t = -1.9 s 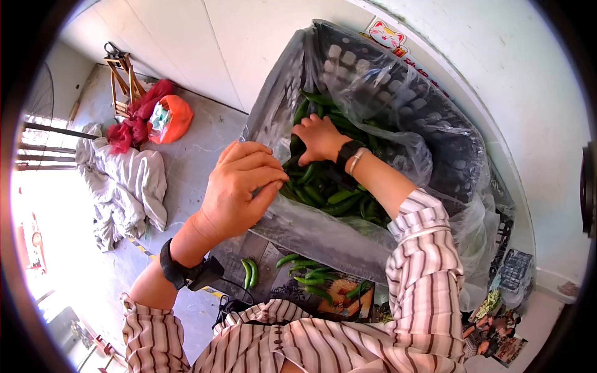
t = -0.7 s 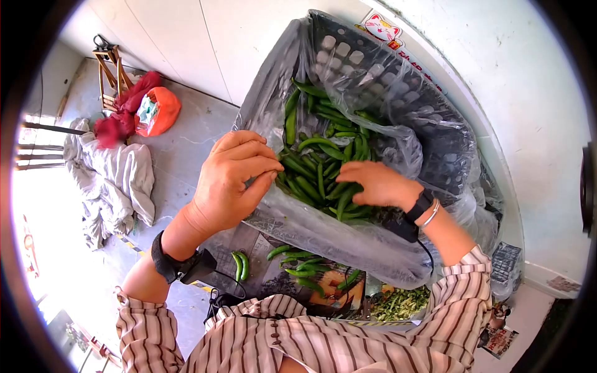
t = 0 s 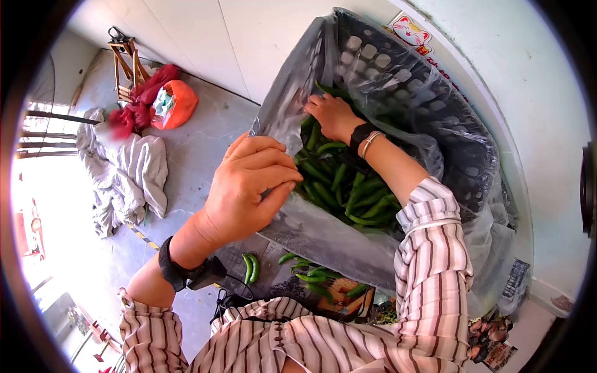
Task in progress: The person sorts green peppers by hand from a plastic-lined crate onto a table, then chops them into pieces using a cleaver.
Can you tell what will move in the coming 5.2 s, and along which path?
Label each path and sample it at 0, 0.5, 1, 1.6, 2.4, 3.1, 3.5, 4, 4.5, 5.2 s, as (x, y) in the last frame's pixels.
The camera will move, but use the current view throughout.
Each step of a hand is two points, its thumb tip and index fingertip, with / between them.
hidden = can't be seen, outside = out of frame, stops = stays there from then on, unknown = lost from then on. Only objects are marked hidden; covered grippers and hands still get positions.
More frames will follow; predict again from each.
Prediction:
right hand: (325, 122)/(307, 109) (337, 124)/(329, 121) (375, 197)/(375, 182) (304, 192)/(283, 164) (289, 208)/(280, 174) (295, 199)/(290, 174) (335, 166)/(342, 138) (390, 159)/(402, 148) (404, 165)/(411, 147) (317, 217)/(306, 215)

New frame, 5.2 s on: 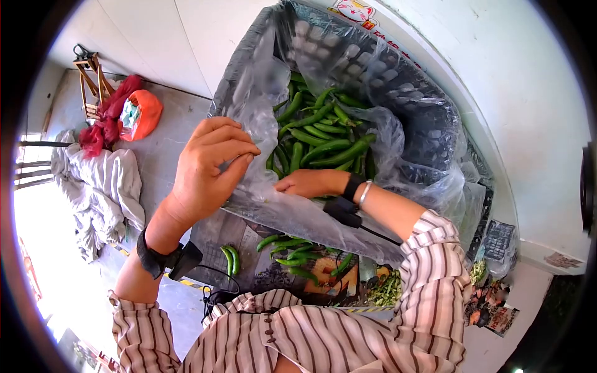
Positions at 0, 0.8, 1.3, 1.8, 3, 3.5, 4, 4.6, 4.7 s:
large green pepper: hidden hidden (356, 185) (373, 129) (478, 245) (397, 326) (357, 310) (427, 277) (432, 271)
left hand: (243, 156)/(251, 149) (243, 157)/(251, 150) (244, 157)/(252, 150) (244, 159)/(252, 151) (242, 153)/(245, 150) (231, 128)/(236, 124) (230, 130)/(234, 127) stops
right hand: (285, 196)/(275, 197) (357, 176)/(349, 157) (376, 190)/(372, 179) (383, 137)/(378, 136) (494, 260)/(485, 251) (403, 326)/(398, 321) (361, 314)/(355, 311) (428, 292)/(419, 291) (415, 291)/(407, 292)

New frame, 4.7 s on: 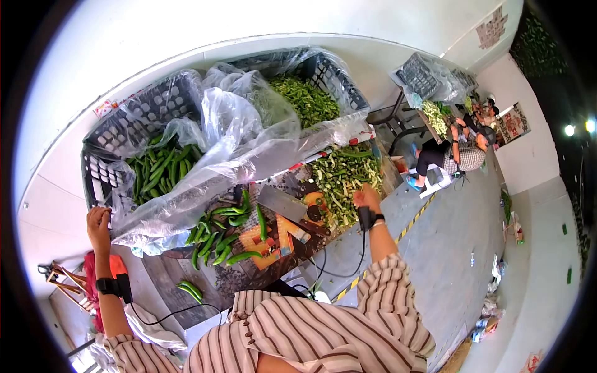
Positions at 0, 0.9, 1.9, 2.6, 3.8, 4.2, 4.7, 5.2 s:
bunch of green peppers: hidden hidden (179, 176) (187, 171) (173, 123) (154, 133) (193, 247) (204, 230)
right hand: (365, 181)/(359, 189) (316, 182)/(310, 186) (190, 178)/(164, 177) (200, 176)/(180, 183) (161, 134)/(160, 124) (136, 147)/(139, 135) (185, 269)/(177, 247) (215, 230)/(202, 210)

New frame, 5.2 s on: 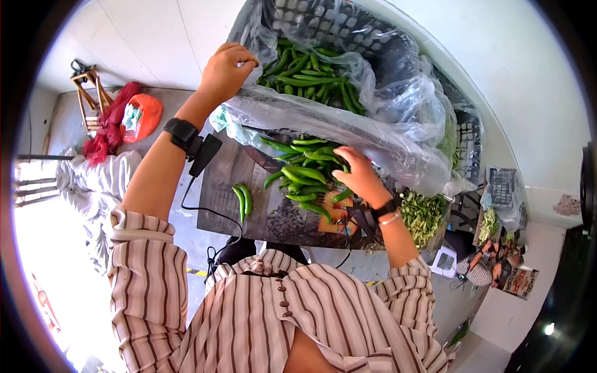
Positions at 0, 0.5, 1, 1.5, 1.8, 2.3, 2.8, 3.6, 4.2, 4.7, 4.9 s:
left hand: (252, 62)/(254, 63) (254, 61)/(254, 63) (216, 115)/(214, 91) (203, 203)/(187, 193) (204, 195)/(194, 191) (202, 196)/(192, 190) (205, 196)/(191, 185) (233, 207)/(221, 196) (224, 202)/(214, 193) stops
right hand: (335, 175)/(336, 150) (434, 314)/(436, 308) (371, 263)/(371, 260) (355, 248)/(362, 244) (355, 248)/(363, 243) (356, 249)/(363, 244) (359, 246)/(365, 244) (356, 236)/(361, 238) (356, 239)/(361, 242) (357, 245)/(360, 244) (344, 246)/(348, 239)

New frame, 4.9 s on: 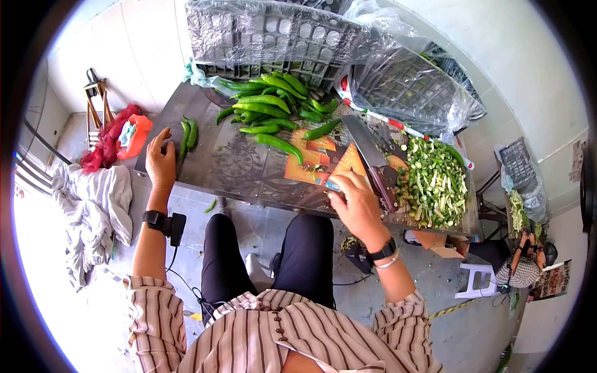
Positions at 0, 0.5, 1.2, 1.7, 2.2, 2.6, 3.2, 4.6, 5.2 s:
cleaver with dark red handle: (368, 147) (368, 147) (368, 147) (368, 147) (368, 147) (367, 148) (395, 141) (383, 189) (376, 170)
right hand: (332, 195)/(334, 180) (338, 192)/(326, 182) (333, 195)/(331, 188) (352, 185)/(354, 184) (392, 186)/(398, 180) (379, 191)/(388, 173) (419, 191)/(407, 182) (397, 238)/(393, 233) (387, 219)/(385, 218)

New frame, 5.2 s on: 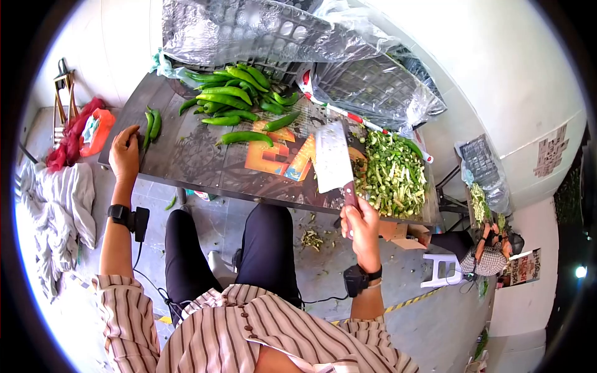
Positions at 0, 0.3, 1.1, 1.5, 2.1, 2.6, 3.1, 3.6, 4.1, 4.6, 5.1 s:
cleaver with dark red handle: (335, 160) (336, 152) (312, 182) (329, 188) (380, 192) (391, 177) (381, 178) (384, 194) (356, 201) (345, 251) (379, 215)
right hand: (347, 207)/(345, 205) (349, 194)/(346, 194) (336, 241)/(331, 226) (346, 239)/(342, 227) (384, 236)/(382, 232) (392, 221)/(390, 217) (388, 218)/(382, 215) (362, 227)/(363, 231) (344, 231)/(348, 231) (341, 278)/(344, 278) (356, 239)/(342, 240)

